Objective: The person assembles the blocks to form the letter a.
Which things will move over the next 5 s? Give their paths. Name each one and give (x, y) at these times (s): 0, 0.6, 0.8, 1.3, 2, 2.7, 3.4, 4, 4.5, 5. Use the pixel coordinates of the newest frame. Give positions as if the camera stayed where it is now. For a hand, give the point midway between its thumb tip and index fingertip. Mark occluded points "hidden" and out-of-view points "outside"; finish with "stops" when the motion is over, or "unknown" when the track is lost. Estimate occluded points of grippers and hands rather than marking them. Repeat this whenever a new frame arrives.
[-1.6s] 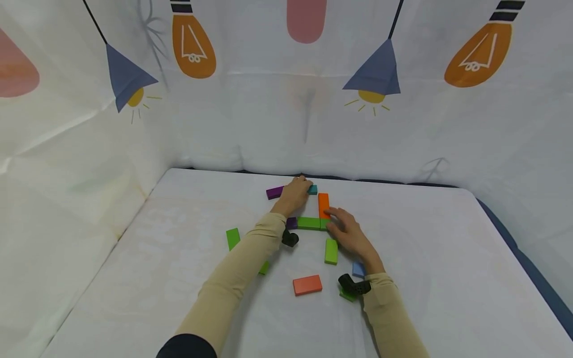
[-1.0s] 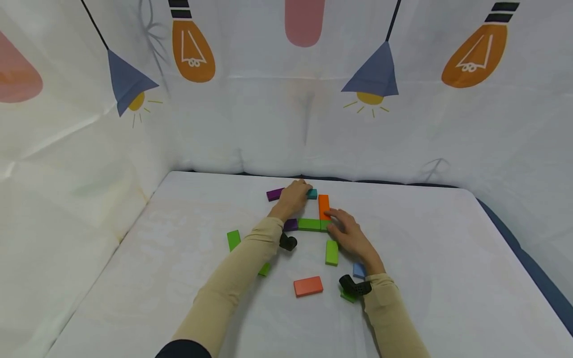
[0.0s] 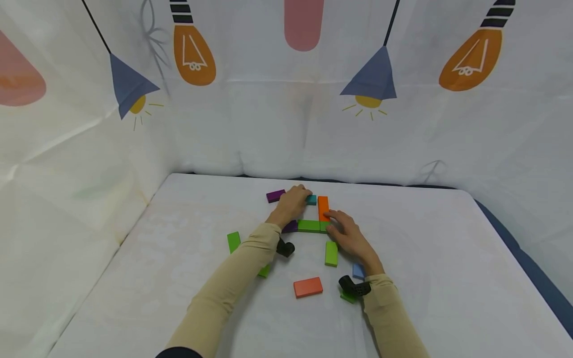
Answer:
left hand: (310, 199) (310, 200) (311, 201) (312, 201) (312, 201) (309, 200) (286, 194) (279, 199) stops

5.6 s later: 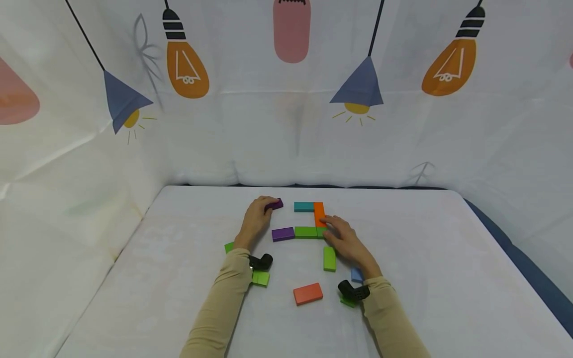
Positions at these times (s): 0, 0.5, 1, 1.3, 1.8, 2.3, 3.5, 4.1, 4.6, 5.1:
left hand: (274, 205) (276, 206) (278, 207) (281, 208) stops

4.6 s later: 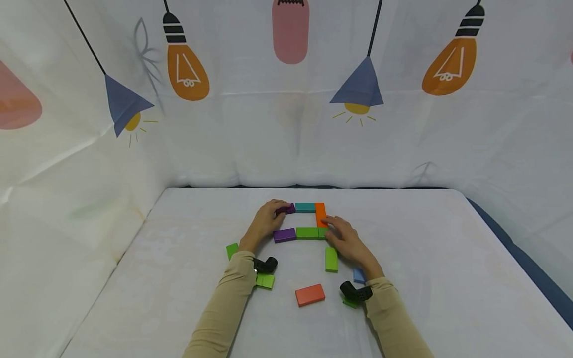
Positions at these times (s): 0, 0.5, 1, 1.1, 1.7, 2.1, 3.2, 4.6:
green block: (232, 250) (232, 250) (232, 250) (232, 250) (232, 250) (236, 251) (240, 249) (256, 246)
left hand: (287, 210) (284, 208) (270, 218) (266, 223) (251, 237) (240, 252) (239, 253) (258, 252)
right hand: (326, 229) (332, 225) (340, 235) (341, 240) (338, 258) (336, 263) (337, 262) (335, 257)

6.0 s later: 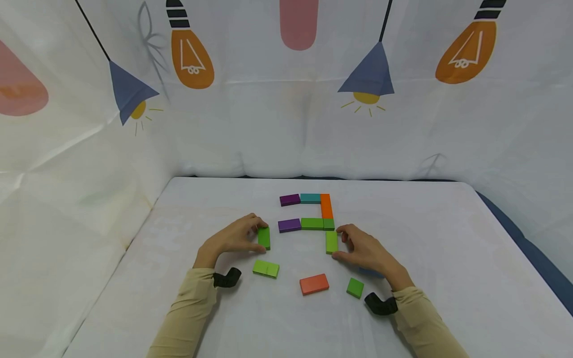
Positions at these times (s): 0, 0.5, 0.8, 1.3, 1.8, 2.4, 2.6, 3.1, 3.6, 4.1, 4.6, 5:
green block: (264, 238) (266, 237) (268, 237) (271, 236) stops
left hand: (266, 242) (267, 242) (269, 242) (272, 242) (274, 241) stops

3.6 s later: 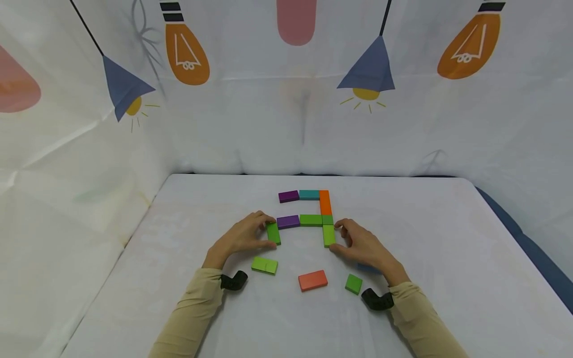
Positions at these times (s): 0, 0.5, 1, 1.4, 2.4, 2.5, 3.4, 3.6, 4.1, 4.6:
left hand: (275, 237) (275, 237) (275, 237) (275, 237) (273, 235) (273, 241) (266, 274) stops
right hand: (336, 241) (335, 241) (335, 242) (334, 239) (331, 240) (331, 240) (331, 239) (332, 239) (335, 239) (327, 253)

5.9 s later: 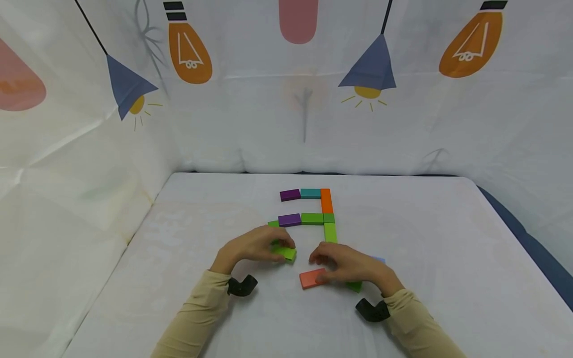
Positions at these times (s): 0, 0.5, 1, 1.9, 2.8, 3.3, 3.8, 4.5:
wide coral orange block: (313, 278) (314, 279) (314, 278) (314, 272) (314, 258) stops
left hand: (289, 259) (290, 259) (291, 259) (292, 258) (273, 225) (272, 230) stops
right hand: (314, 275) (314, 282) (315, 282) (315, 277) (315, 263) (314, 261) stops

